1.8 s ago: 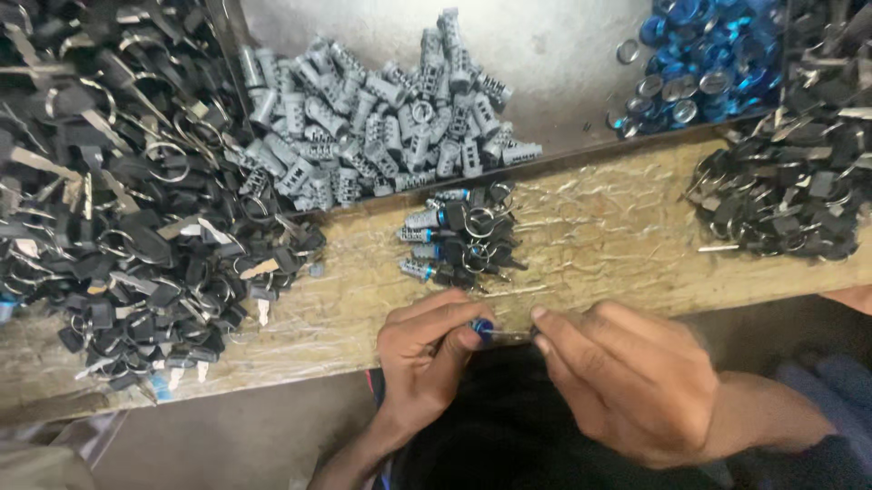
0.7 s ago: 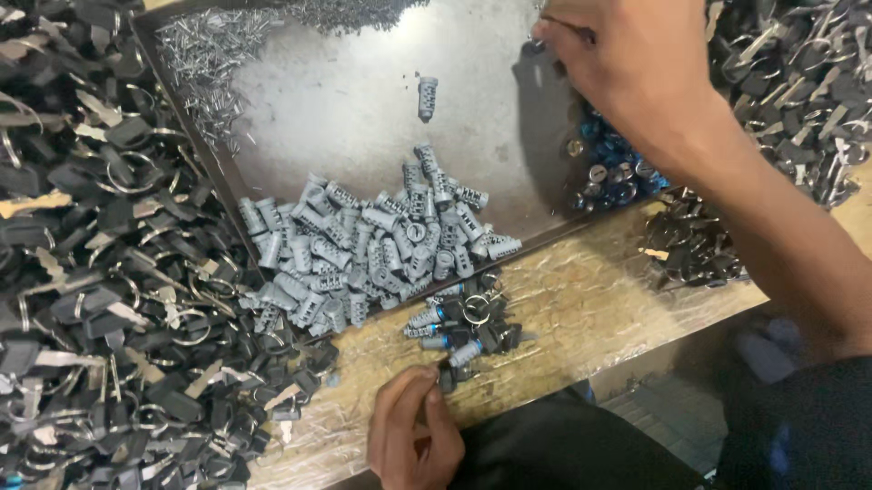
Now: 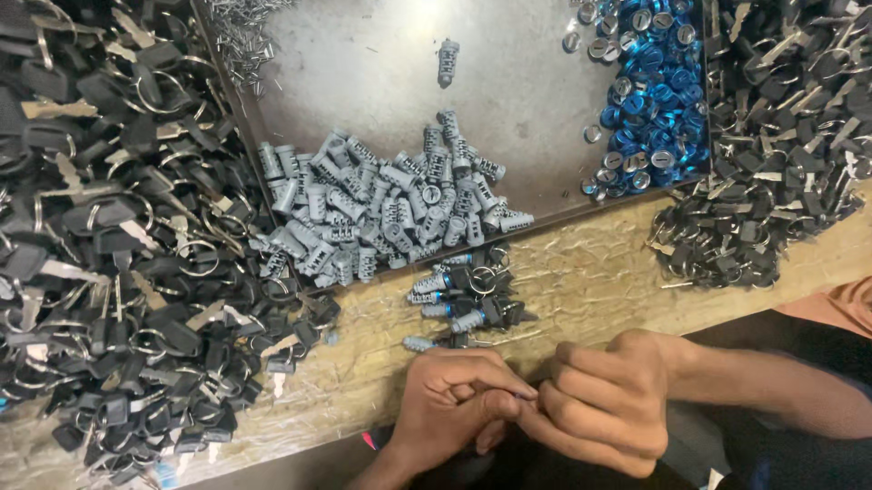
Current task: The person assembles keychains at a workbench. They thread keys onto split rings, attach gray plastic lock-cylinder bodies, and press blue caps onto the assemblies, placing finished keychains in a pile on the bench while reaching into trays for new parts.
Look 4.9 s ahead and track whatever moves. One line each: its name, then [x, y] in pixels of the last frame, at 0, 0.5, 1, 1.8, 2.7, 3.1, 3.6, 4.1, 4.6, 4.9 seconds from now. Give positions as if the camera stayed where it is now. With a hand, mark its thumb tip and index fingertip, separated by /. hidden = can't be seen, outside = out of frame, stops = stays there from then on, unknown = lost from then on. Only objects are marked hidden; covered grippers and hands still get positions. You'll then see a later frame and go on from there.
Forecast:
gray lock cylinder: [447, 63] [478, 110] [487, 127] [503, 154] [503, 154] [503, 154] [503, 154] [503, 154] [504, 149] [536, 253]
left hand: [506, 394]/[517, 387] [438, 344]/[436, 337] [426, 352]/[434, 347] [508, 366]/[511, 371] [441, 347]/[441, 347] [435, 342]/[435, 344] [482, 351]/[493, 349] [481, 358]/[486, 353] [468, 361]/[473, 363] [478, 347]/[493, 363]
right hand: [539, 383]/[530, 381] [478, 87]/[475, 74] [461, 53]/[460, 43] [534, 373]/[532, 367] [456, 99]/[436, 92] [421, 79]/[409, 66] [502, 354]/[522, 351] [520, 370]/[506, 351] [519, 164]/[525, 137] [544, 259]/[531, 231]

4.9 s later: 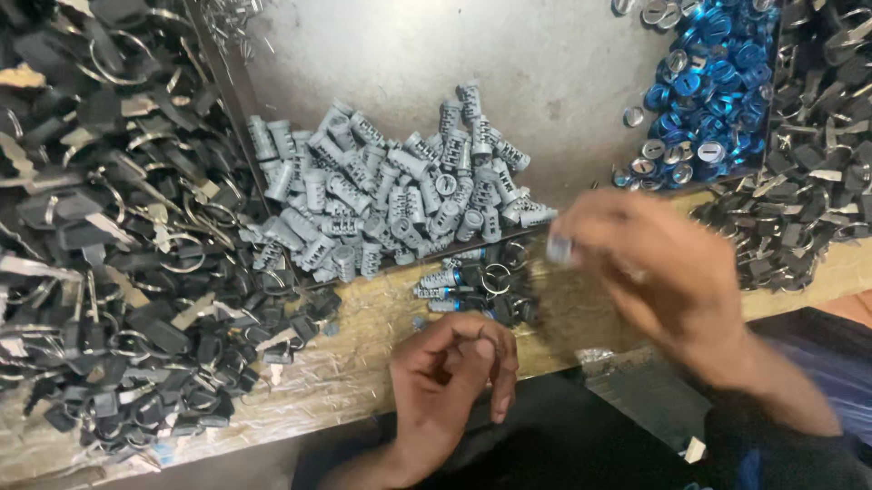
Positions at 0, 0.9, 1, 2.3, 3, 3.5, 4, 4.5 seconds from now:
gray lock cylinder: [560, 249] [537, 380] [536, 388] [476, 378] [548, 402] [501, 379] [495, 373] [507, 377]
blue cap: hidden hidden hidden [564, 236] [559, 401] [509, 378] [501, 373] [511, 378]
black-headed keys on ring: hidden hidden hidden hidden hidden [720, 272] [547, 383] [525, 379]
left hand: [486, 340]/[501, 357] [538, 379]/[528, 362] [536, 387]/[525, 371] [461, 366]/[461, 361] [548, 397]/[555, 387] [478, 377]/[492, 357] [493, 372]/[497, 358] [487, 381]/[501, 354]
right hand: [565, 251]/[554, 220] [526, 385]/[528, 363] [525, 387]/[532, 372] [585, 257]/[566, 233] [535, 418]/[539, 398] [652, 290]/[682, 271] [546, 387]/[543, 371] [527, 375]/[517, 363]

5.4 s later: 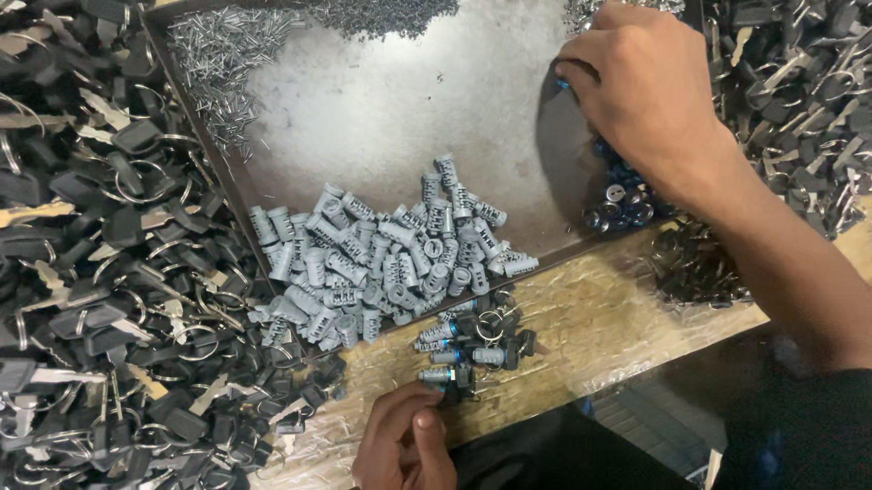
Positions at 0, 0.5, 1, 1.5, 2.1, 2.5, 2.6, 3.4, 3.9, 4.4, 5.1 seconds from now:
left hand: [422, 407]/[428, 397] [465, 392]/[470, 380] [474, 407]/[486, 402] [372, 403]/[376, 387] [416, 403]/[425, 401] [518, 408]/[518, 402] [515, 409]/[513, 403] [482, 422]/[493, 419] [447, 391]/[451, 390] [449, 381]/[457, 382] [492, 408]/[497, 400]
right hand: [575, 73]/[578, 71] [578, 169]/[594, 164] [507, 426]/[495, 409] [458, 102]/[453, 96] [460, 145]/[473, 139] [536, 407]/[543, 397] [531, 401]/[539, 394] [508, 426]/[519, 385] [298, 129]/[300, 124] [284, 188]/[288, 174] [506, 404]/[523, 402]

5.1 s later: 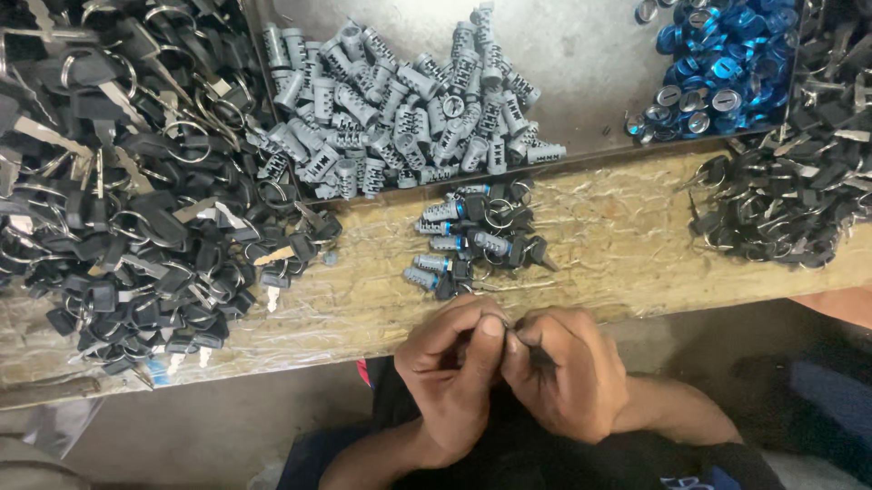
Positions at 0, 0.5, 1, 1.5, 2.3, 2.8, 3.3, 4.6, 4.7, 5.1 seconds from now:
gray lock cylinder: [546, 152] [546, 152] [546, 152] [556, 159] [540, 311] [531, 309] [514, 313] [514, 337] [527, 347] [526, 359]
blue cap: hidden hidden hidden hidden hidden hidden hidden [522, 330] [528, 346] [501, 345]
left hand: [490, 323]/[496, 318] [489, 309]/[496, 300] [492, 303]/[497, 296] [485, 307]/[488, 309] [510, 307]/[518, 316] [517, 309]/[510, 309] [506, 317]/[502, 309] [502, 332]/[500, 332] [519, 342]/[515, 343] [539, 374]/[547, 359]
right hand: [506, 326]/[524, 324] [538, 318]/[523, 298] [535, 320]/[529, 300] [559, 156]/[553, 122] [549, 321]/[550, 285] [537, 318]/[547, 289] [528, 336]/[539, 308] [554, 322]/[553, 302] [547, 353]/[551, 332] [527, 384]/[549, 363]

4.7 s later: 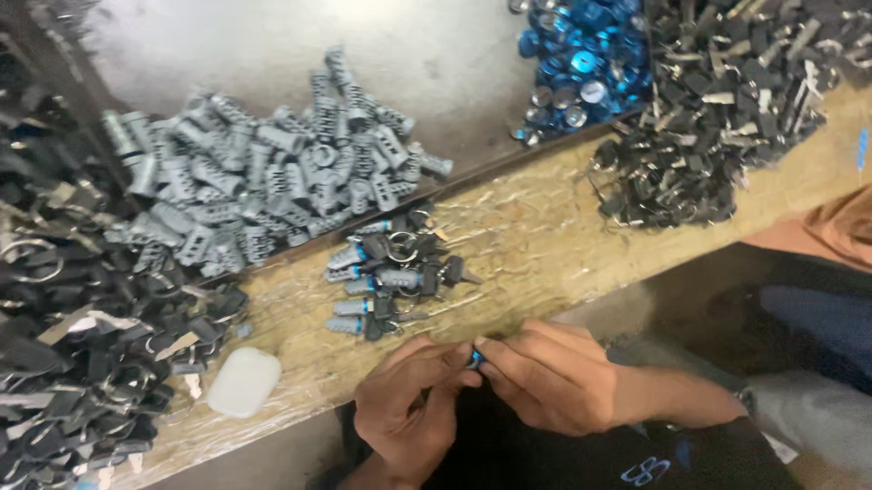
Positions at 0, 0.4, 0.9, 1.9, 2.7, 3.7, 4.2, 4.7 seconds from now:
gray lock cylinder: [471, 361] [483, 370] [431, 361] [440, 366] [441, 371] [541, 296] [462, 262] [462, 262]
blue cap: [476, 357] [458, 356] [440, 356] [447, 369] [445, 370] [556, 292] [473, 255] [473, 255]
black-headed keys on ring: hidden hidden [631, 202] [488, 376] [479, 377] [573, 288] [495, 236] [495, 236]
left hand: [463, 357]/[458, 360] [493, 381]/[498, 364] [425, 367]/[425, 349] [446, 371]/[445, 360] [439, 378]/[444, 355] [539, 318]/[560, 285] [451, 363]/[443, 352] [443, 335]/[454, 312]
right hand: [491, 362]/[486, 343] [483, 395]/[496, 371] [600, 227]/[614, 200] [493, 379]/[495, 361] [496, 380]/[492, 358] [619, 201]/[645, 163] outside [485, 305]/[487, 291]

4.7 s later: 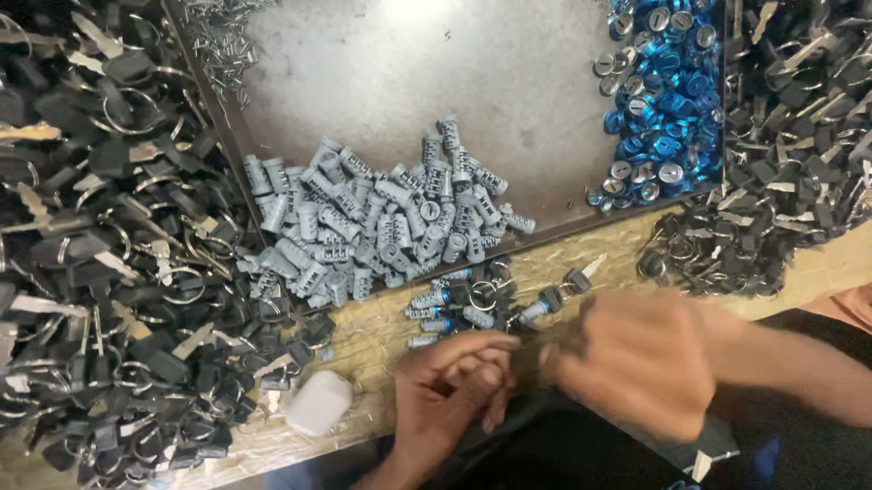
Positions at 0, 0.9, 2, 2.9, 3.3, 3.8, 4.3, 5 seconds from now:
left hand: [495, 373]/[507, 352] [453, 355]/[455, 351] [508, 370]/[512, 371] [451, 360]/[448, 357] [466, 354]/[472, 356] [506, 367]/[507, 371] [491, 363]/[488, 363] [439, 352]/[434, 347]
right hand: [554, 357]/[560, 345] [480, 34]/[484, 26] [533, 366]/[523, 364] outside/[489, 7] [537, 261]/[533, 262] [532, 365]/[524, 363] [511, 361]/[507, 348] [351, 81]/[317, 64]

